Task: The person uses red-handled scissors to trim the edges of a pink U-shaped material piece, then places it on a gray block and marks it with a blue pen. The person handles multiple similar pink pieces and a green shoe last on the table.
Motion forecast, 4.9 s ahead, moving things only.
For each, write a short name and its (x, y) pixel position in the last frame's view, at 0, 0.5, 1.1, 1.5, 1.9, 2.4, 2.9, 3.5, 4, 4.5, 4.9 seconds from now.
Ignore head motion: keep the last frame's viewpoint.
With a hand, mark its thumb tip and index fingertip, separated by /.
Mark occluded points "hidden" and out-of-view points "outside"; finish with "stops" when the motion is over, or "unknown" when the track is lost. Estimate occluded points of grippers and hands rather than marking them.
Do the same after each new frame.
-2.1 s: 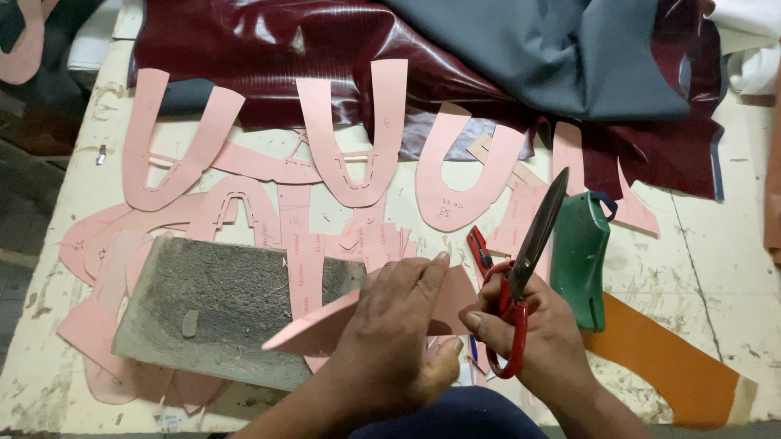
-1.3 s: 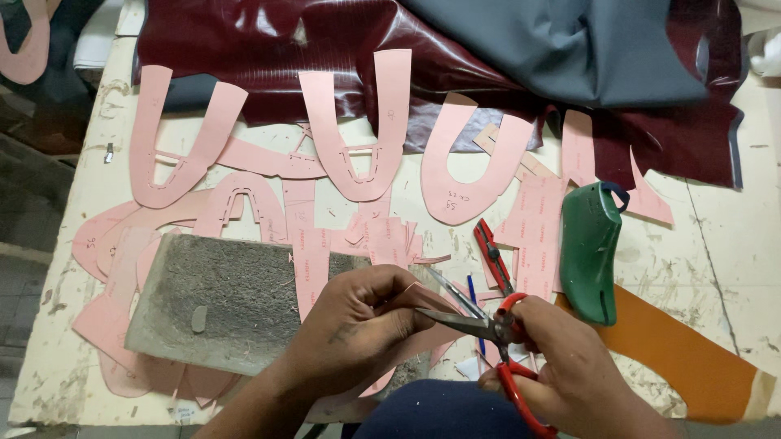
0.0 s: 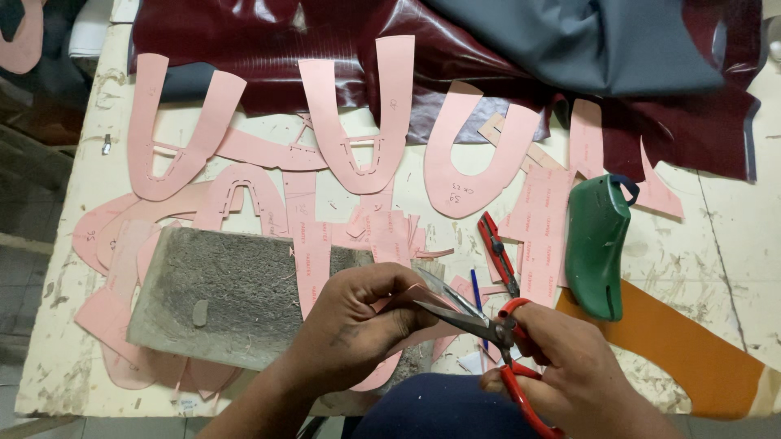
red-handled scissors: (498, 333) (498, 336) (498, 336) (523, 312) (524, 311) (598, 260) (519, 271) (495, 273) (502, 286) (500, 273) (501, 273)
pink U-shaped pattern piece marked 38: (415, 320) (410, 314) (410, 316) (428, 311) (448, 316) (389, 286) (384, 239) (401, 224) (394, 228) (386, 220) (396, 215)
left hand: (425, 314)/(437, 314) (423, 316)/(434, 308) (425, 319)/(434, 311) (425, 306)/(435, 307) (454, 328)/(465, 327) (493, 349)/(489, 356) (438, 301)/(450, 306) (427, 276)/(449, 276) (433, 283)/(450, 266) (421, 271)/(436, 256) (431, 270)/(448, 272)
right hand: (486, 389)/(512, 345) (482, 390)/(515, 349) (489, 392)/(513, 352) (492, 354)/(497, 319) (482, 338)/(490, 306) (522, 285)/(531, 273) (481, 304)/(485, 288) (463, 318)/(455, 309) (452, 321)/(461, 306) (469, 311)/(461, 298) (464, 313)/(456, 301)

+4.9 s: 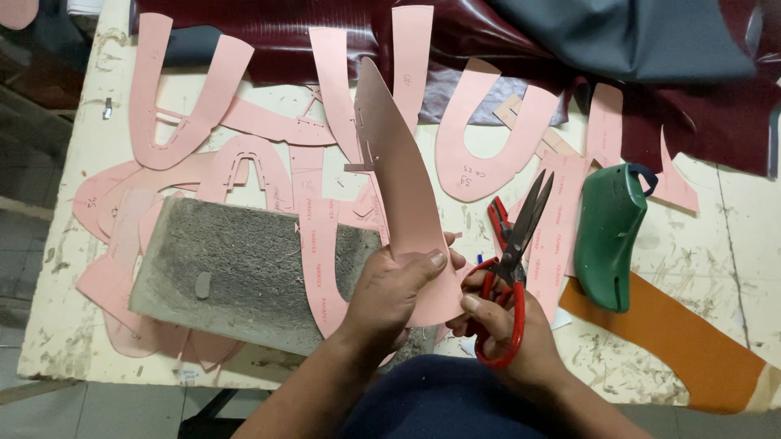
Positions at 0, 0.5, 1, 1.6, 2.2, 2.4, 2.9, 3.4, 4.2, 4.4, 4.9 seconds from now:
red-handled scissors: (510, 260) (503, 269) (500, 263) (499, 266) (498, 273) (492, 281) (496, 270) (521, 256) (515, 261) (521, 262) (553, 277)
pink U-shaped pattern piece marked 38: (405, 195) (399, 215) (399, 209) (398, 205) (383, 216) (382, 221) (376, 222) (403, 199) (399, 191) (398, 194) (340, 205)
left hand: (440, 253)/(456, 255) (426, 243)/(438, 228) (428, 235)/(440, 221) (431, 239)/(441, 219) (410, 227)/(420, 205) (404, 223)/(413, 202) (399, 214)/(404, 199) (438, 242)/(448, 228) (434, 245)/(454, 228) (433, 247)/(451, 232) (451, 293)/(462, 276)
right hand: (470, 297)/(462, 285) (458, 314)/(460, 294) (463, 311)/(464, 292) (460, 311)/(468, 289) (454, 315)/(467, 302) (451, 321)/(465, 310) (455, 312)/(461, 301) (482, 290)/(481, 275) (485, 296)/(469, 282) (478, 299)/(467, 287) (483, 311)/(491, 299)

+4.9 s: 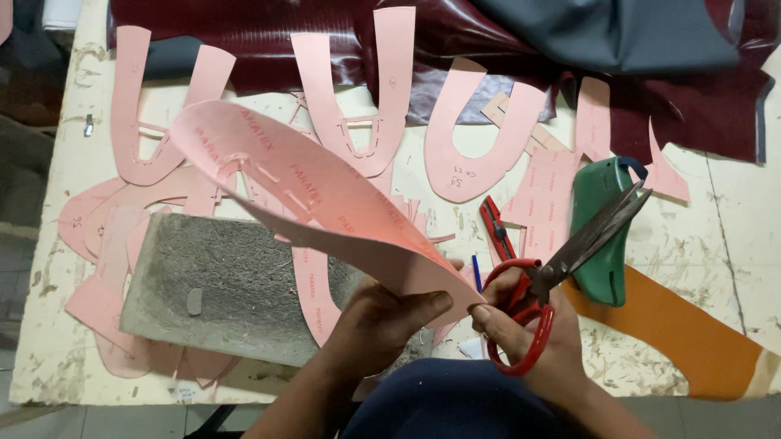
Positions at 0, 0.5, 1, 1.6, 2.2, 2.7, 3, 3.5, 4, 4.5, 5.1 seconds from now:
red-handled scissors: (548, 276) (494, 334) (501, 328) (592, 272) (526, 282) (491, 315) (483, 315) stops
pink U-shaped pattern piece marked 38: (330, 213) (271, 220) (343, 221) (477, 214) (450, 245) (312, 215) (302, 217) (297, 220) (297, 226) (306, 222) (315, 232)
left hand: (446, 298)/(456, 279) (420, 305)/(423, 295) (424, 314)/(439, 278) (425, 311)/(423, 276) (465, 325)/(481, 283) (421, 261)/(430, 255) (418, 258)/(426, 245) (417, 257)/(427, 245) (414, 258)/(419, 245) (425, 265)/(429, 247) (420, 263)/(428, 247)
right hand: (479, 313)/(487, 300) (476, 382)/(488, 329) (476, 367)/(482, 324) (536, 295)/(543, 275) (507, 347)/(469, 305) (491, 366)/(472, 334) (479, 367)/(468, 338) (478, 364)/(469, 336) (483, 363)/(476, 343) (479, 360)/(475, 334) (480, 360)/(483, 345)

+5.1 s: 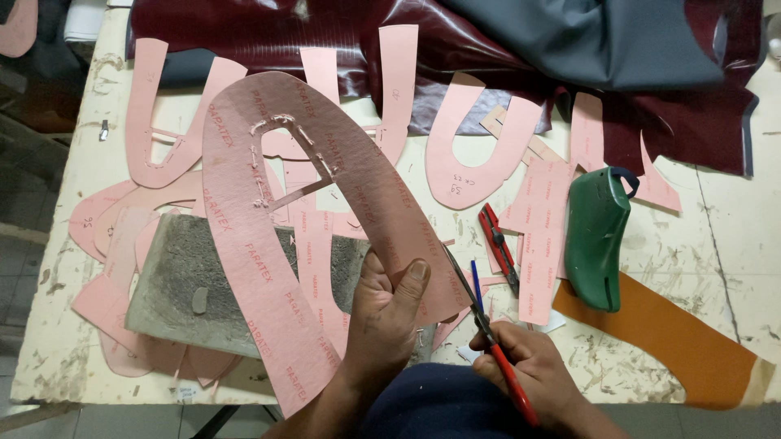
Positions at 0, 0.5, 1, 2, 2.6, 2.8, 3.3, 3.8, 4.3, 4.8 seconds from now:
red-handled scissors: (482, 321) (484, 318) (482, 318) (483, 308) (481, 303) (481, 303) (484, 304) (485, 300) (481, 309) (523, 243)
pink U-shaped pattern piece marked 38: (320, 232) (337, 238) (341, 243) (357, 249) (364, 251) (366, 251) (374, 255) (377, 254) (299, 221) (463, 329)
left hand: (421, 264)/(429, 248) (431, 275)/(440, 256) (429, 280)/(438, 263) (434, 277)/(432, 251) (435, 284)/(439, 265) (437, 286)/(441, 265) (440, 291)/(446, 264) (443, 292)/(452, 271) (399, 254)/(393, 222) (402, 252)/(417, 242)
right hand: (478, 364)/(482, 350) (477, 359)/(474, 343) (469, 356)/(469, 344) (468, 343)/(461, 325) (469, 338)/(465, 334) (469, 337)/(465, 329) (470, 336)/(462, 318) (472, 336)/(462, 313) (467, 354)/(466, 328) (522, 328)/(496, 305)

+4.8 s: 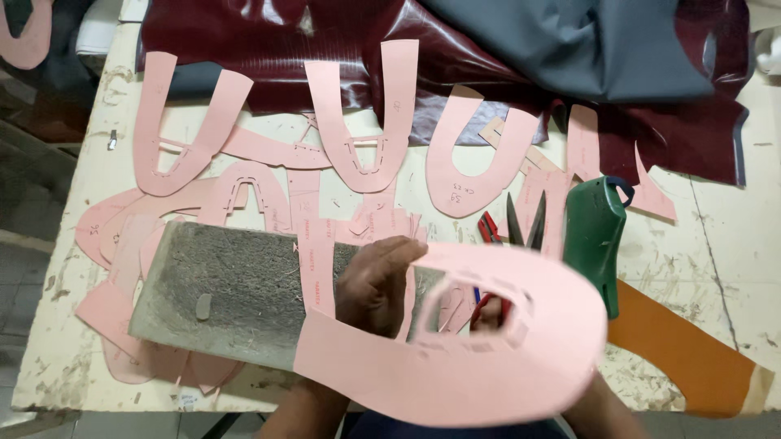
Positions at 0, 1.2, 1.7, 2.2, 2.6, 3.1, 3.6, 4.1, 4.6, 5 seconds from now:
red-handled scissors: (522, 250) (510, 263) (512, 244) (513, 247) (509, 250) (506, 252) (505, 250) (500, 249) stops
pink U-shaped pattern piece marked 38: (464, 335) (450, 288) (475, 291) (475, 295) (471, 294) (470, 299) (467, 299) (464, 296) (469, 307) (466, 299)
left hand: (404, 259)/(419, 249) (448, 207)/(461, 172) (475, 221)/(471, 165) (478, 226)/(474, 177) (473, 225)/(471, 181) (470, 231)/(461, 178) (467, 232)/(463, 180) (464, 230)/(468, 194) (473, 239)/(477, 202) (461, 224)/(466, 200)
right hand: (522, 335)/(496, 312) (493, 296)/(486, 276) (490, 281)/(483, 251) (487, 282)/(488, 278) (484, 283)/(479, 266) (482, 282)/(481, 279) (480, 284)/(476, 269) (476, 276)/(475, 270) (480, 270)/(476, 251) (479, 274)/(482, 275)

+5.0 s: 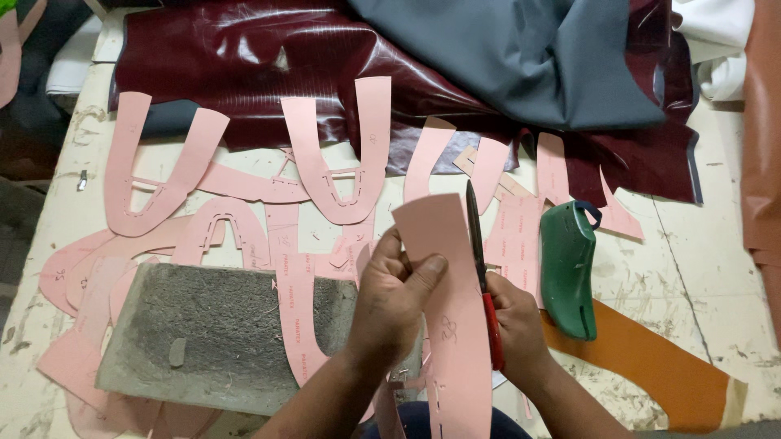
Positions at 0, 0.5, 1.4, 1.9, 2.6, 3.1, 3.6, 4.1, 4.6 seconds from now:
red-handled scissors: (482, 271) (504, 306) (474, 309) (473, 311) (492, 315) (465, 325) (462, 328) (463, 332) (467, 332)
pink U-shaped pattern piece marked 38: (447, 332) (399, 284) (423, 313) (423, 314) (396, 291) (390, 288) (393, 292) (391, 292) (397, 296)
left hand: (438, 257)/(442, 232) (408, 266)/(413, 266) (439, 310)/(445, 312) (436, 314)/(444, 315) (425, 314)/(420, 293) (409, 316)/(420, 301) (409, 321)/(420, 302) (409, 319)/(420, 304) (411, 318)/(425, 305)
right hand: (460, 302)/(463, 303) (477, 337)/(479, 326) (467, 338)/(456, 324) (465, 342)/(464, 338) (468, 348)/(471, 336) (466, 379)/(458, 353) (462, 381)/(454, 361) (466, 379)/(462, 368) (466, 377)/(448, 360)

